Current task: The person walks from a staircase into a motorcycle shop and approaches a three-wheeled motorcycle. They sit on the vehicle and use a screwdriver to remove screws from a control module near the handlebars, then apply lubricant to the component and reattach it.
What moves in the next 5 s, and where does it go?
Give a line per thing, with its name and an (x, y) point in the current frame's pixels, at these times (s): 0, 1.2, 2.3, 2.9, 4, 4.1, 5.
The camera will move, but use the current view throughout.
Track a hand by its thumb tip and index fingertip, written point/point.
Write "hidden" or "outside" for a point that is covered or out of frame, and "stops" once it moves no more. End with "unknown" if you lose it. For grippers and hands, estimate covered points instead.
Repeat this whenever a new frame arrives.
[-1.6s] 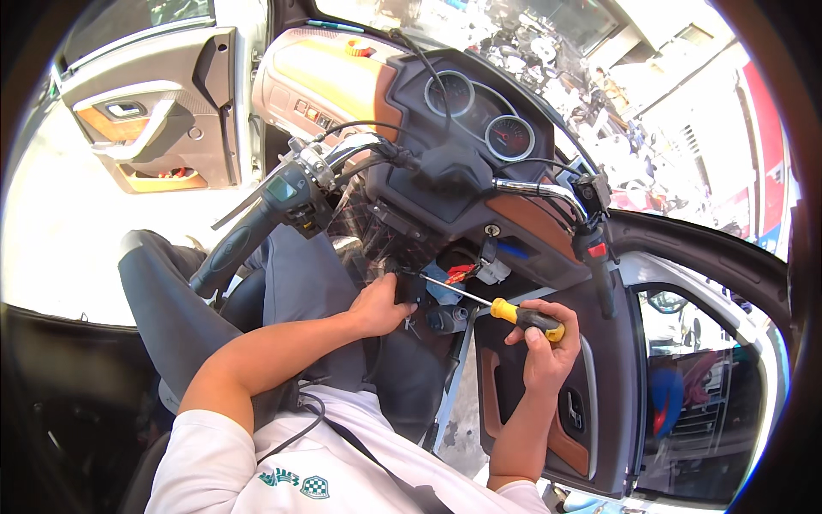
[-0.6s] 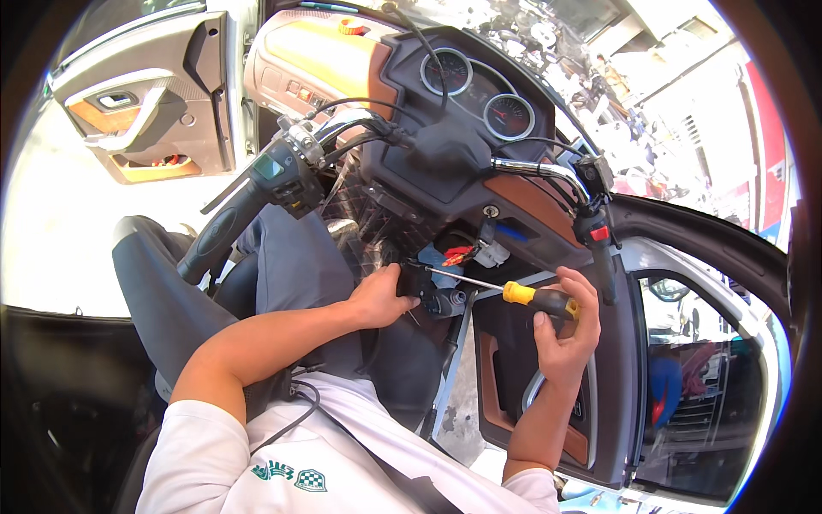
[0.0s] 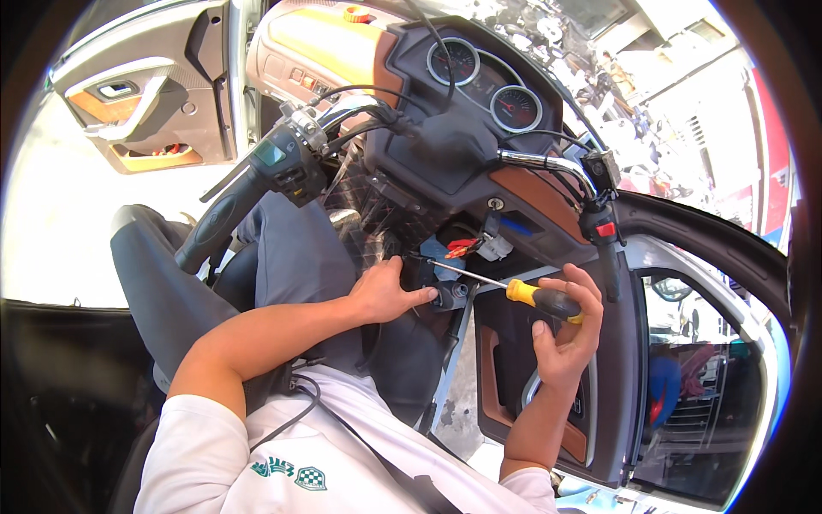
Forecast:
yellow and black screwdriver: (520, 292) (511, 317) (508, 315) (494, 319) (505, 309) (505, 307) (505, 302)
right hand: (537, 312)/(570, 279) (536, 320)/(557, 305) (541, 319)/(549, 306) (584, 318)/(548, 337) (522, 334)/(550, 295) (523, 327)/(546, 290) (527, 319)/(551, 285)

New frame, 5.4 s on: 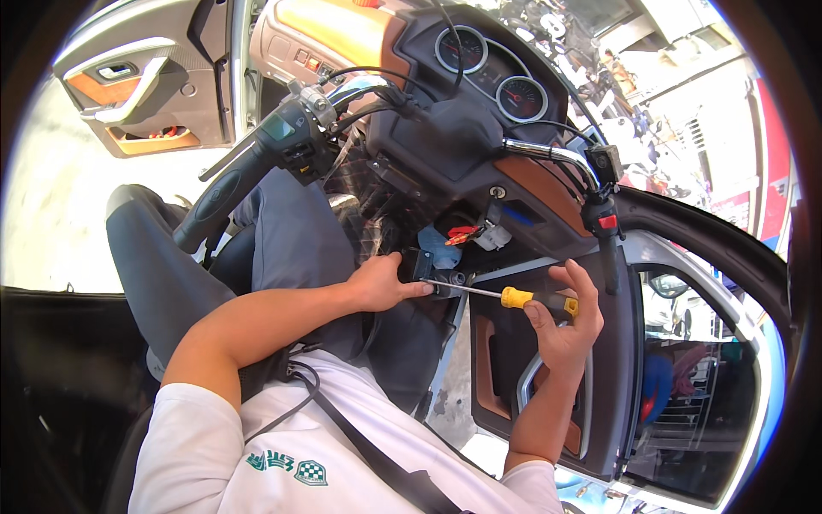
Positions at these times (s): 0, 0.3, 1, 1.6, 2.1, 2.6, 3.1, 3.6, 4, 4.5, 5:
yellow and black screwdriver: (512, 298) (509, 300) (531, 282) (518, 277) (520, 274) (524, 272) (514, 271) (513, 272) (514, 277) (532, 283) (425, 303)
black rectangular reservoir lid: (423, 266) (422, 265) (424, 266) (425, 269) (424, 267) (425, 268) (426, 269) (426, 269) (426, 268) (424, 261) (405, 253)
left hand: (430, 291)/(391, 275) (428, 291)/(391, 275) (430, 290)/(393, 275) (431, 290)/(393, 275) (431, 290)/(393, 274) (431, 292)/(393, 275) (433, 292)/(395, 275) (432, 291)/(394, 275) (433, 291)/(396, 276) (432, 282)/(395, 274) (419, 269)/(392, 270)
right hand: (538, 310)/(559, 271) (529, 313)/(562, 271) (553, 292)/(588, 272) (537, 287)/(569, 266) (543, 276)/(572, 265) (547, 267)/(570, 264) (536, 283)/(562, 255) (539, 287)/(570, 251) (535, 285)/(569, 261) (548, 298)/(576, 292) (422, 312)/(438, 310)

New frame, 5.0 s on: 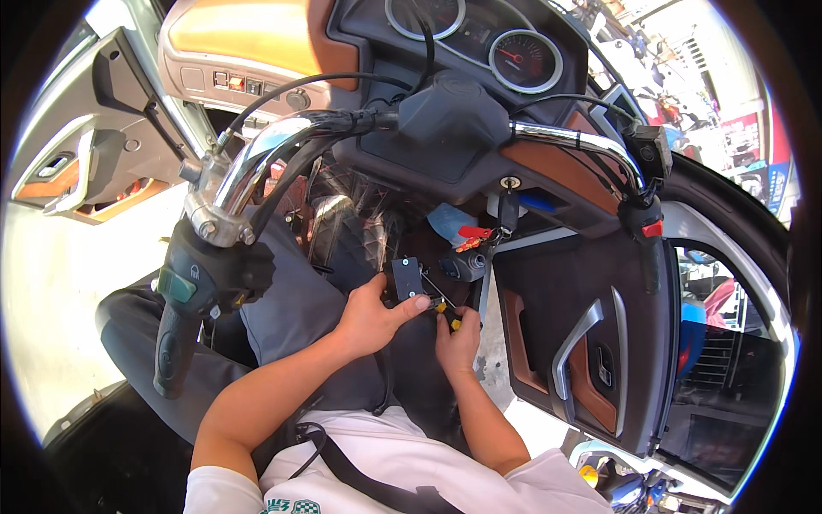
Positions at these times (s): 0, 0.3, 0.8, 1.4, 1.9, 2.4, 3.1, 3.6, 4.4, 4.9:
yellow and black screwdriver: (443, 306) (428, 312) (431, 308) (440, 279) (440, 267) (440, 256) (432, 241) hidden hidden hidden
black brake fluid reservoir body: (407, 285) (397, 295) (390, 281) (386, 277) (389, 278) (390, 283) (378, 300) (381, 303) (381, 297) (380, 296)
black rectangular reservoir lid: (407, 276) (398, 287) (391, 273) (389, 266) (389, 266) (420, 248) (417, 239) hidden hidden hidden
left hand: (426, 299)/(398, 294) (419, 306)/(398, 294) (414, 289)/(394, 284) (406, 292)/(386, 281) (402, 298)/(389, 284) (418, 298)/(392, 287) (408, 316)/(386, 286) (407, 320)/(388, 292) (409, 314)/(386, 286) (410, 312)/(388, 288)
right hand: (441, 317)/(459, 311) (434, 323)/(443, 315) (438, 313)/(446, 307) (404, 286)/(425, 252) (388, 286)/(398, 245) (408, 264)/(419, 228) (408, 251)/(417, 221) (351, 251)/(361, 231) (371, 257)/(382, 235) (428, 272)/(427, 258)

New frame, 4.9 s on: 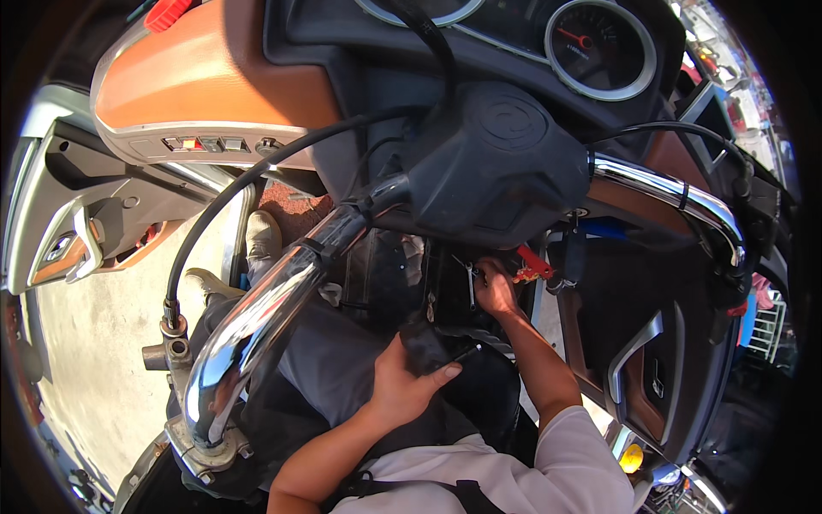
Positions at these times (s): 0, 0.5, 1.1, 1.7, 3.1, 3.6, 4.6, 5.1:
black brake fluid reservoir body: (425, 348) (426, 345) (434, 332) (450, 322) (474, 330) (472, 331) stops
gray plastic fluid bottle: hidden hidden hidden (506, 257) (528, 341) (525, 344) (520, 344) (518, 344)
left hand: (459, 367)/(434, 336) (459, 363)/(437, 329) (464, 353)/(443, 327) (471, 344)/(446, 328) (483, 364)/(455, 341) stops
right hand: (479, 276)/(478, 261) (454, 315)/(449, 299) (522, 296)/(549, 281) (496, 277)/(519, 263) (551, 372)/(508, 316) (551, 371)/(507, 318) stops

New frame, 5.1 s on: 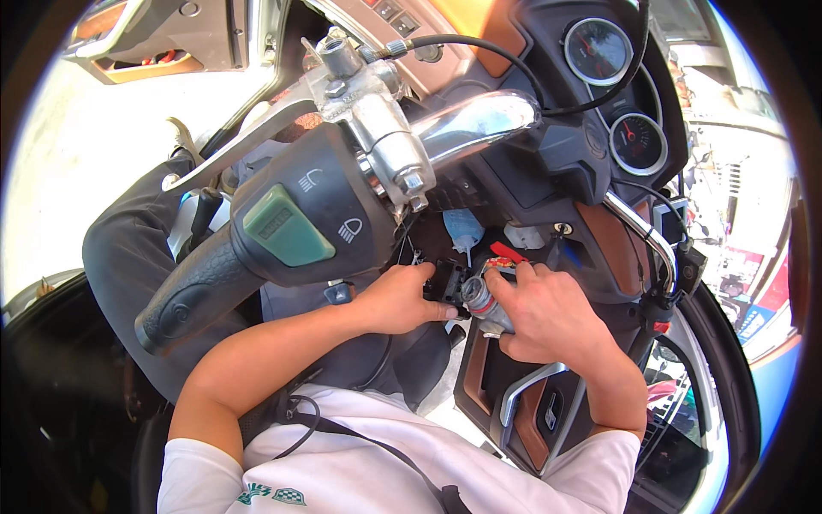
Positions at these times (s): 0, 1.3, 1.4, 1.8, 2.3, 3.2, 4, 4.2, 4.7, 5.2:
gray plastic fluid bottle: (488, 306) (489, 305) (489, 305) (489, 305) (490, 305) (491, 303) (491, 304) (492, 303) (495, 296) (485, 278)
right hand: (522, 325)/(503, 277) (520, 327)/(501, 275) (517, 330)/(499, 273) (516, 329)/(500, 273) (516, 329)/(500, 273) (514, 329)/(500, 274) (508, 331)/(498, 273) (508, 330)/(497, 271) (492, 322)/(502, 277) (468, 290)/(493, 277)

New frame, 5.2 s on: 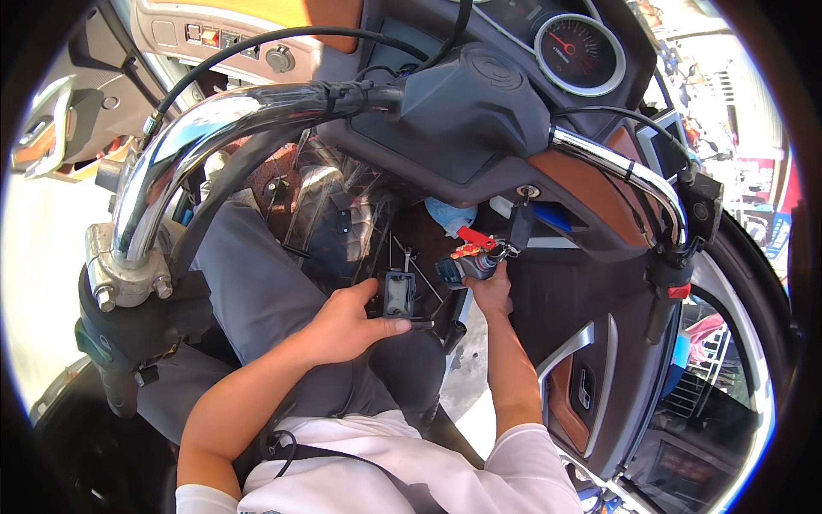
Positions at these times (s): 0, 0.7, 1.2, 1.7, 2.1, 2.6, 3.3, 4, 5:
gray plastic fluid bottle: (466, 269) (449, 258) (450, 255) (438, 252) stops
right hand: (466, 280)/(491, 259) (442, 274)/(467, 272) (445, 264)/(463, 246) (352, 242)/(351, 205) (347, 241)/(345, 213) (352, 242)/(355, 210) (354, 242)/(354, 213) (352, 245)/(358, 215) (353, 226)/(359, 214)

